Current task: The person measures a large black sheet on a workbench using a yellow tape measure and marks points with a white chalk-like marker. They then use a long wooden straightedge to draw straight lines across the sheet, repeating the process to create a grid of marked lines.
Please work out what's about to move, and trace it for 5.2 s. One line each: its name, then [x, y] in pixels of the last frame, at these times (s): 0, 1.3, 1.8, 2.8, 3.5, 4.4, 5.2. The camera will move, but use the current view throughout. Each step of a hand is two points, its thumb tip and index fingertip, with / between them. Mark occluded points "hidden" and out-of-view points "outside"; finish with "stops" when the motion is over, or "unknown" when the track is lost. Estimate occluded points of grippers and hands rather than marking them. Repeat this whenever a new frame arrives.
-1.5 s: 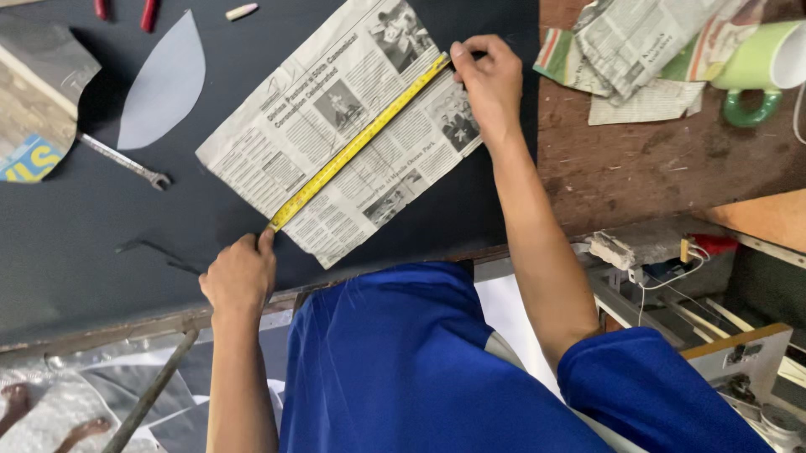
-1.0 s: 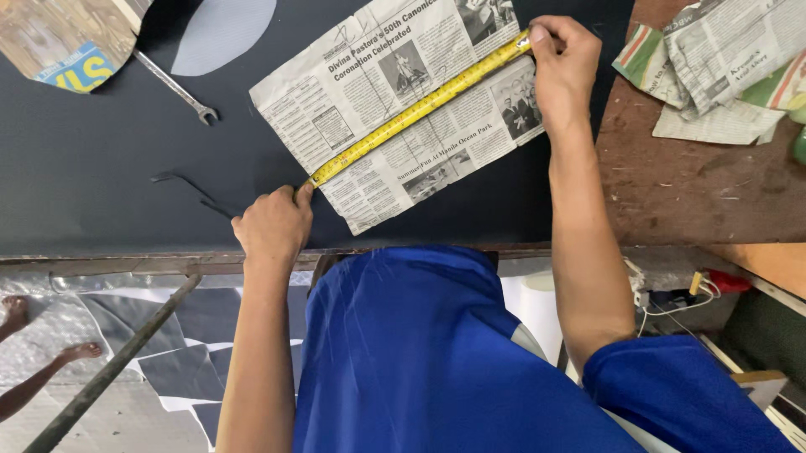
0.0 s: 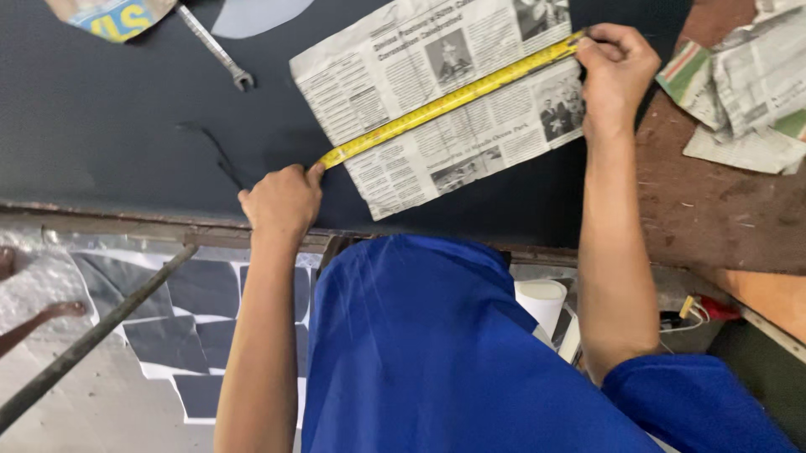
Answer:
yellow tape measure: [447, 103] [450, 111] [443, 112] [450, 106] [455, 106] [468, 117] [316, 121]
rectangular newspaper piece: [438, 94] [438, 94] [438, 94] [438, 94] [438, 94] [438, 94] [502, 71]
left hand: [319, 165]/[302, 187] [327, 170]/[309, 188] [323, 172]/[305, 190] [324, 159]/[311, 182] [332, 165]/[314, 184] [345, 179]/[331, 192] [308, 218]/[319, 239]
right hand: [582, 44]/[591, 36] [632, 39]/[622, 34] [598, 45]/[592, 41] [599, 45]/[597, 47] [623, 39]/[614, 37] [614, 42]/[617, 30] [550, 78]/[615, 13]

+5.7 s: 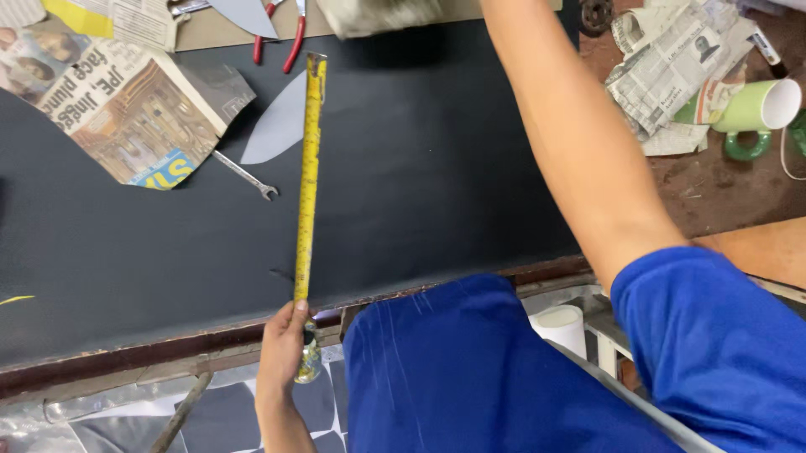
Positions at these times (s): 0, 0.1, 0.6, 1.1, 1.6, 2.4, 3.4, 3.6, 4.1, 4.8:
yellow tape measure: [306, 214] [313, 216] [249, 252] [231, 314] [220, 231] [270, 217] [472, 128] [468, 129] [469, 125] [490, 119]
newspaper pattern with blue and yellow logo: [126, 111] [126, 111] [126, 111] [36, 109] [94, 82] stops
grey leaf-shaped template: [280, 123] [280, 123] [309, 115] [192, 49] [162, 38] stops
white chalk stick: [363, 60] [363, 60] [363, 60] [363, 60] [363, 60] outside [406, 6] stops
left hand: [302, 302]/[316, 314] [308, 306]/[321, 320] [274, 334]/[291, 340] [283, 379]/[300, 378] [234, 318]/[249, 326] [285, 311]/[295, 323] [385, 139]/[366, 140] [382, 137]/[362, 140] [381, 130]/[360, 134] [389, 120]/[372, 124]
right hand: [435, 7]/outside [413, 36]/outside [293, 151]/[268, 88] [135, 73]/[86, 45] [332, 110]/[335, 66] [330, 42]/[327, 17] [557, 143]/[570, 135] [575, 143]/[590, 132] [577, 148]/[593, 136] [593, 118]/[597, 123]

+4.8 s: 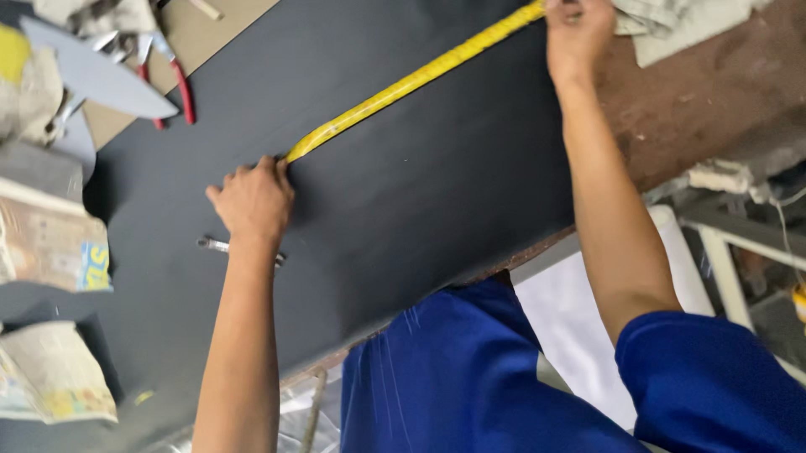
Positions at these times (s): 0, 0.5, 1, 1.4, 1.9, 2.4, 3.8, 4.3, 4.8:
yellow tape measure: [403, 88] [396, 90] [397, 83] [391, 86] [381, 90] [385, 84] [373, 86] [364, 87] [364, 91]
white chalk marker: hidden hidden hidden hidden hidden hidden [340, 145] [309, 146] [307, 147]
left hand: [281, 162]/[271, 171] [270, 165]/[262, 174] [264, 159]/[254, 170] [264, 160]/[254, 172] [264, 159]/[255, 172] [263, 159]/[253, 174] [258, 164]/[254, 174] stops
right hand: outside/[566, 1] [552, 1]/outside outside/[572, 16] [559, 16]/[569, 17] [531, 40]/[545, 12] [529, 44]/[544, 4] [340, 146]/[331, 139] [313, 152]/[309, 142] [311, 153]/[305, 145]

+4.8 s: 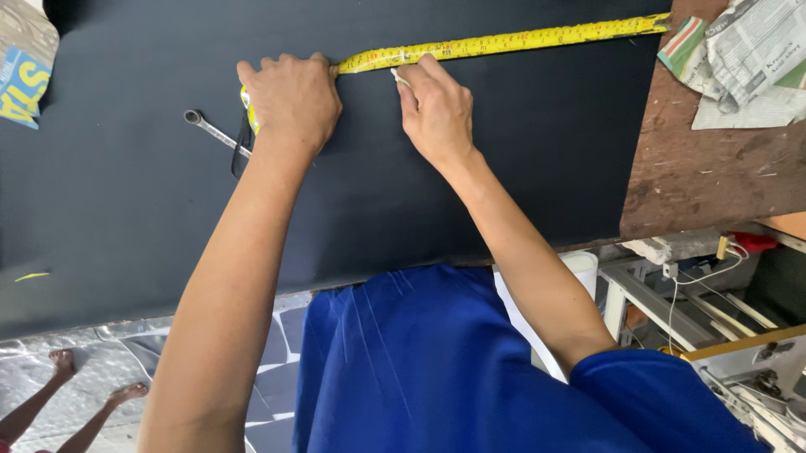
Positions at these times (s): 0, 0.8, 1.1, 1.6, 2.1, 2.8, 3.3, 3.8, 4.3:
yellow tape measure: [479, 47] [476, 45] [478, 40] [557, 134] [515, 217] [538, 208] stops
white chalk marker: [399, 78] [401, 74] [409, 96] [620, 212] hidden hidden hidden hidden hidden
left hand: [326, 71]/[316, 81] [327, 70]/[315, 77] [327, 66]/[316, 74] [394, 185]/[375, 196] [393, 229]/[375, 230] [403, 225]/[384, 225] [401, 221]/[382, 224] [404, 225]/[385, 228] [405, 225]/[386, 231]
right hand: [400, 86]/[399, 74] [401, 77]/[402, 74] [413, 94]/[413, 94] [657, 182]/[638, 194] [662, 202]/[666, 191] [670, 192]/[676, 186] [669, 197]/[673, 192] [672, 192]/[675, 188] [684, 204]/[690, 198]

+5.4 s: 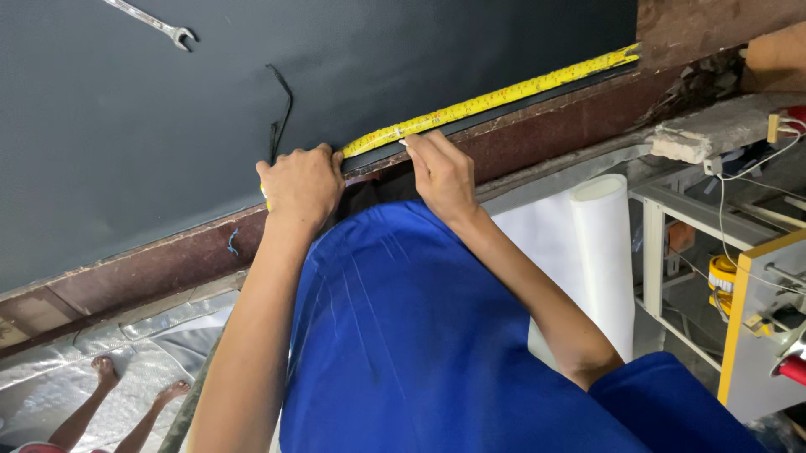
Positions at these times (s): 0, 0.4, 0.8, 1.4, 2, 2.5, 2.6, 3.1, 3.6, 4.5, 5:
yellow tape measure: [472, 107] [472, 113] [472, 104] [397, 79] [321, 116] [331, 148] [332, 154] [331, 162] [332, 162] [335, 145] [323, 128]
white chalk marker: [404, 142] [406, 167] [402, 137] [532, 163] hidden hidden hidden hidden hidden hidden outside
left hand: [338, 157]/[326, 165] [340, 154]/[328, 164] [339, 154]/[327, 165] [334, 167]/[334, 188] [381, 248]/[398, 259] [362, 222]/[376, 222] [362, 221]/[375, 221] [372, 223]/[387, 224] [370, 223]/[383, 221] [364, 218]/[378, 219] [363, 219]/[380, 224]
right hand: [412, 151]/[408, 139] [409, 158]/[411, 156] [409, 148]/[407, 140] [527, 117]/[517, 134] [283, 36]/[297, 45] [310, 96]/[318, 103] [314, 90]/[323, 100] [305, 98]/[324, 105] [303, 91]/[319, 100] [299, 85]/[311, 92] outside

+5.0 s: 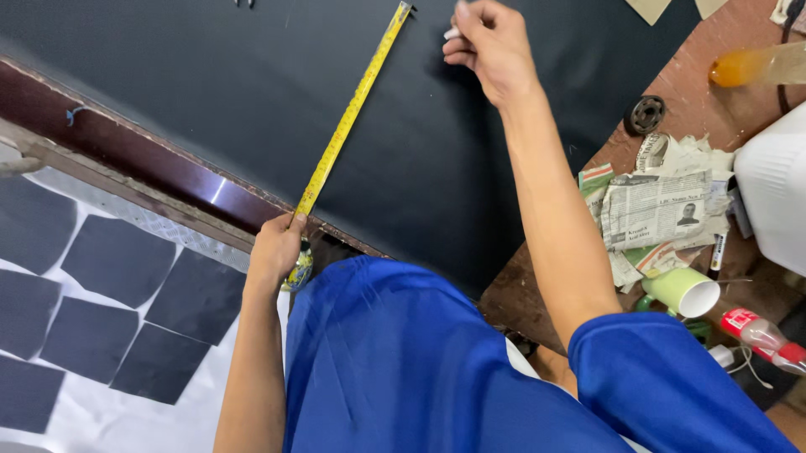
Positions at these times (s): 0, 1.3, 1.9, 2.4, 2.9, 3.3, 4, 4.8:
yellow tape measure: [343, 132] [344, 131] [318, 238] [367, 85] [357, 61] [236, 36] outside outside
white chalk marker: [452, 34] hidden [634, 17] hidden hidden hidden hidden hidden
small silver wrench: outside outside outside outside outside outside outside [137, 18]
long wooden straightedge: [710, 6] [710, 6] [710, 6] outside hidden hidden outside [404, 38]
left hand: [302, 217]/[303, 232] [303, 217]/[310, 234] [315, 187]/[276, 180] [348, 69]/[308, 35] [351, 70]/[298, 17] [224, 10]/outside outside [155, 68]/[145, 68]
right hand: [461, 9]/[455, 25] [434, 14]/[436, 10] outside outside [762, 3]/outside [721, 137]/[759, 115] [543, 192]/[561, 169] [535, 157]/[555, 131]

